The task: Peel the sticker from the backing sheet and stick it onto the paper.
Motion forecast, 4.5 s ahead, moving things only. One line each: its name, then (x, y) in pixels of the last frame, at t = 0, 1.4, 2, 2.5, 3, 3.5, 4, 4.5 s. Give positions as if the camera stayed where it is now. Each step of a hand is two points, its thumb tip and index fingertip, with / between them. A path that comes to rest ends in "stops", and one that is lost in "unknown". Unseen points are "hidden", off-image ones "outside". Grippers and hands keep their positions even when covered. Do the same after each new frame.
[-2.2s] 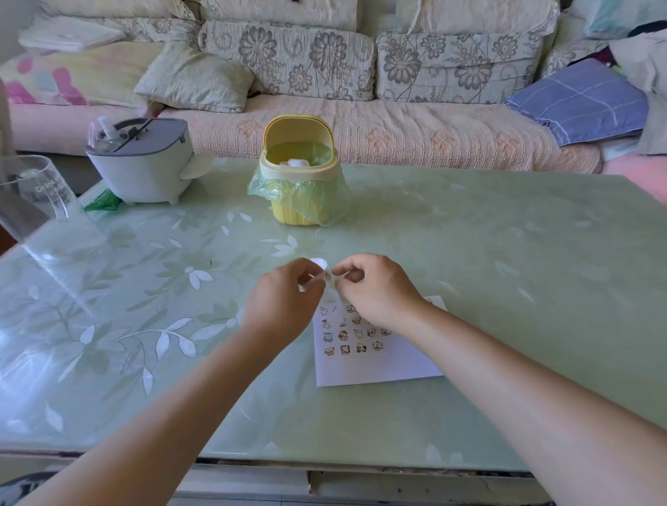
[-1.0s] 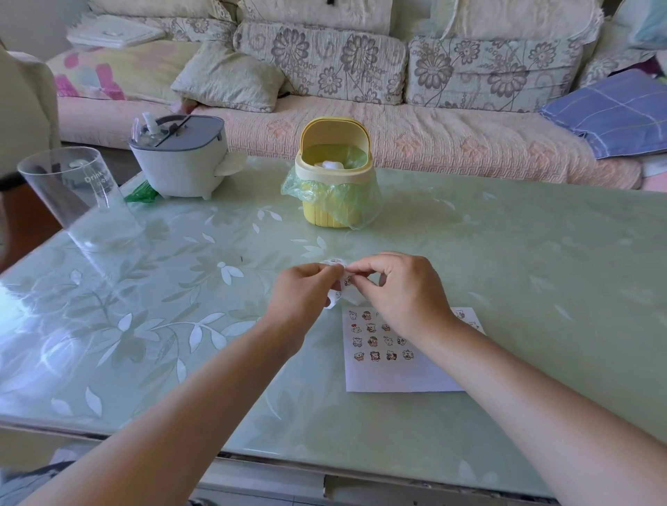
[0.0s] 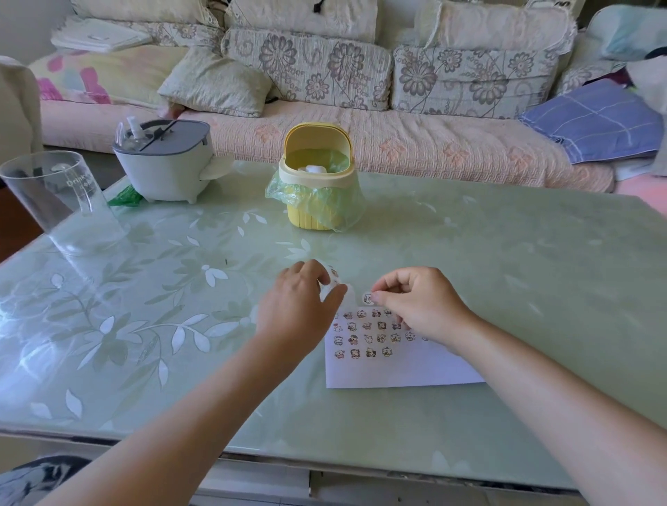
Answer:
small cartoon sticker: (369, 299) (399, 350) stops
left hand: (340, 279)/(325, 279) (388, 363)/(394, 345) (384, 362)/(400, 351) (386, 366)/(401, 352) (386, 368)/(380, 316) (392, 372)/(377, 312) (386, 368)/(375, 309) (316, 291)/(320, 266)
right hand: (372, 295)/(373, 296) (402, 347)/(399, 346) (404, 335)/(411, 319) (417, 385)/(411, 361) (386, 392)/(385, 324) (416, 369)/(420, 305) (402, 343)/(411, 302) (352, 292)/(345, 289)

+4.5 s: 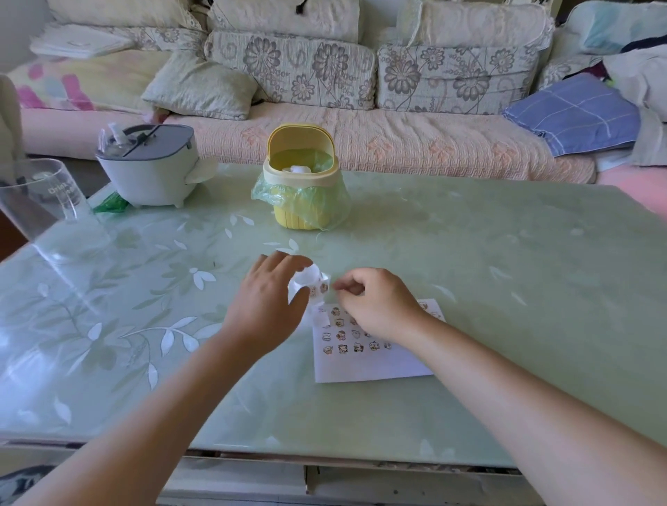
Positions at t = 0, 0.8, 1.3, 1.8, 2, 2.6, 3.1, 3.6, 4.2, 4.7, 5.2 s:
curled white sticker backing strip: (312, 285) (294, 270) (299, 282) (296, 282) (294, 284) (290, 282) (310, 292) (290, 286) stops
small cartoon sticker: hidden (294, 263) (300, 271) (296, 274) (294, 276) (290, 278) (332, 286) (389, 312) (403, 339) stops
left hand: (302, 289)/(306, 265) (300, 276)/(286, 287) (294, 263)/(300, 277) (291, 267)/(302, 277) (290, 270)/(301, 278) (290, 273)/(294, 283) (305, 279)/(299, 298) (369, 320)/(370, 307) (390, 353)/(388, 327) (387, 354)/(393, 343) (385, 352)/(399, 342)
right hand: (338, 289)/(331, 286) (306, 269)/(307, 256) (303, 272)/(302, 268) (301, 278)/(297, 272) (302, 280)/(297, 277) (297, 279)/(295, 279) (333, 283)/(332, 284) (387, 315)/(388, 316) (403, 337)/(401, 338) (404, 339)/(397, 339) (404, 333)/(409, 319)

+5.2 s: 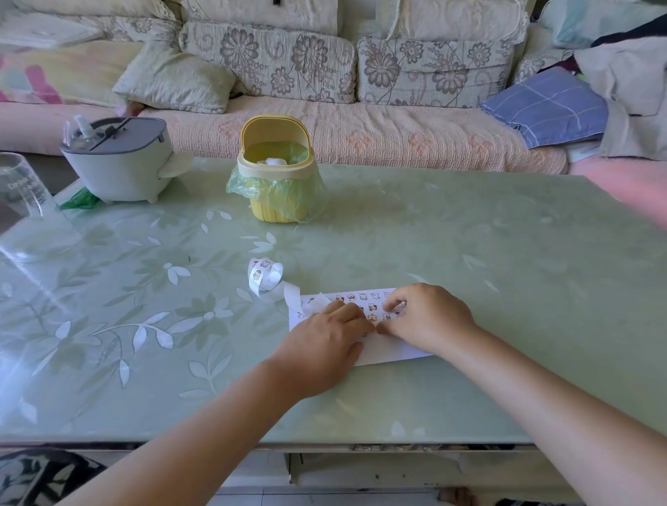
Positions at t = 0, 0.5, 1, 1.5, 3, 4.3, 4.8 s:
curled white sticker backing strip: (266, 278) (266, 278) (266, 278) (266, 278) (274, 266) (264, 265) (259, 280)
small cartoon sticker: hidden hidden hidden hidden (280, 256) (268, 257) (267, 267)
left hand: (359, 339)/(373, 329) (357, 344)/(372, 330) (359, 343)/(375, 335) (356, 331)/(360, 321) (274, 282)/(263, 267) (276, 260)/(266, 273) (258, 261)/(267, 274)
right hand: (379, 320)/(384, 307) (401, 348)/(387, 341) (402, 342)/(382, 329) (383, 317)/(369, 313) (277, 261)/(277, 249) (274, 256)/(272, 248) (269, 265)/(263, 257)

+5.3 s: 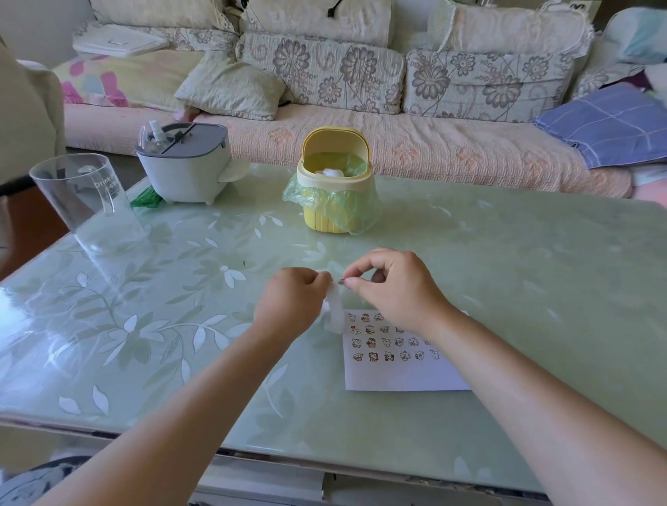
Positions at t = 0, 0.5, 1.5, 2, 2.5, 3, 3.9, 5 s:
curled white sticker backing strip: (332, 303) (309, 292) stops
small cartoon sticker: (342, 282) (404, 311) (450, 353) (449, 352) (454, 355) (452, 356) hidden hidden
left hand: (321, 273)/(317, 298) (374, 287)/(371, 277) (439, 363)/(437, 336) (431, 363)/(447, 359) (431, 362)/(450, 354) (433, 363)/(443, 356) (462, 383)/(459, 351) (297, 281)/(302, 268)
right hand: (346, 279)/(346, 281) (404, 307)/(405, 306) (450, 352)/(449, 351) (450, 351)/(448, 348) (463, 349)/(446, 350) (486, 383)/(464, 372) (472, 392)/(453, 355) (352, 296)/(340, 294)

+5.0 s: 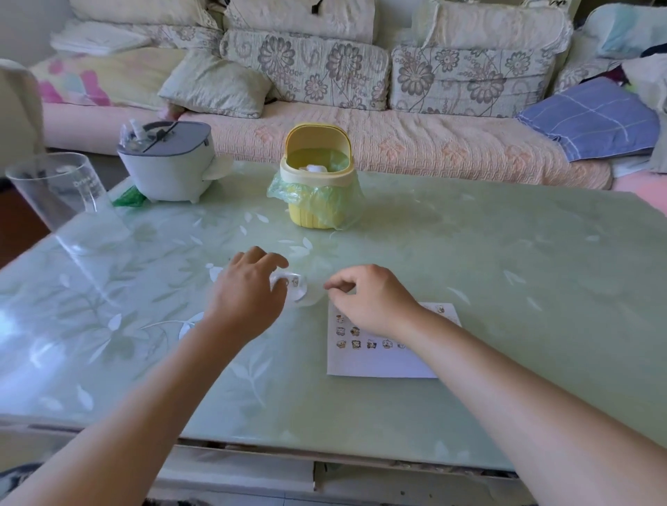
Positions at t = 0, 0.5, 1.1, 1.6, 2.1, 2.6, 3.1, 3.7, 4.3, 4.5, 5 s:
curled white sticker backing strip: (291, 287) (286, 289) (300, 284) (301, 282) (295, 284) (294, 279) (290, 283) (301, 279) (284, 299) stops
small cartoon sticker: hidden hidden hidden (301, 284) (295, 274) (298, 277) (292, 279) (311, 283) (383, 300) (421, 316) (448, 344)
left hand: (280, 275)/(285, 263) (284, 276)/(286, 279) (301, 270)/(299, 280) (289, 257)/(298, 270) (281, 254)/(287, 268) (290, 259)/(296, 279) (288, 263)/(294, 283) (298, 273)/(286, 300) (369, 297)/(369, 282) (405, 325)/(407, 313) (433, 349)/(431, 333)
right hand: (334, 289)/(323, 287) (301, 283)/(298, 294) (306, 264)/(308, 264) (308, 272)/(305, 273) (306, 307)/(298, 282) (303, 271)/(300, 260) (300, 277)/(290, 273) (314, 279)/(315, 281) (383, 297)/(381, 286) (421, 313)/(421, 313) (448, 341)/(446, 338)

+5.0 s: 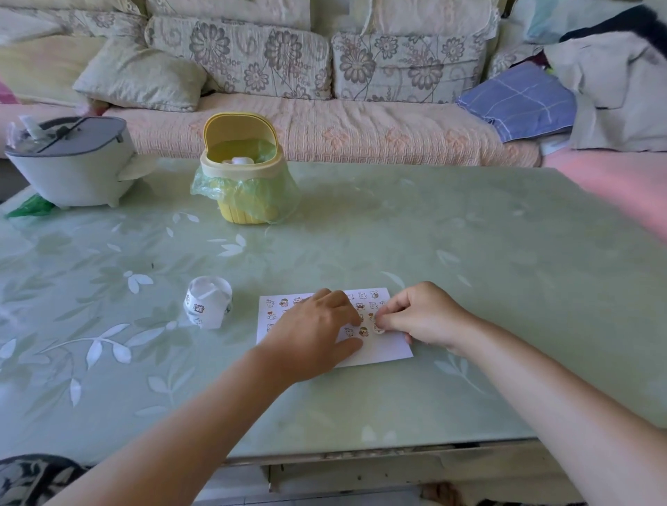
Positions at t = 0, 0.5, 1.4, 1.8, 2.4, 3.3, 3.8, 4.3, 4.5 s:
curled white sticker backing strip: (208, 302) (208, 302) (208, 302) (208, 302) (208, 302) (208, 302) (214, 310) (230, 284) (218, 292)
left hand: (363, 336)/(362, 319) (361, 336)/(360, 320) (355, 336)/(365, 328) (375, 351)/(380, 326) (362, 346)/(365, 331) (193, 297)/(207, 279) (202, 301)/(195, 304) (197, 275)/(198, 291) (194, 269)/(201, 281)
right hand: (379, 326)/(377, 323) (375, 327)/(371, 323) (397, 330)/(385, 337) (409, 357)/(389, 352) (399, 345)/(391, 345) (256, 293)/(248, 294) (212, 304)/(221, 283) (247, 283)/(242, 254) (237, 260)/(227, 254)

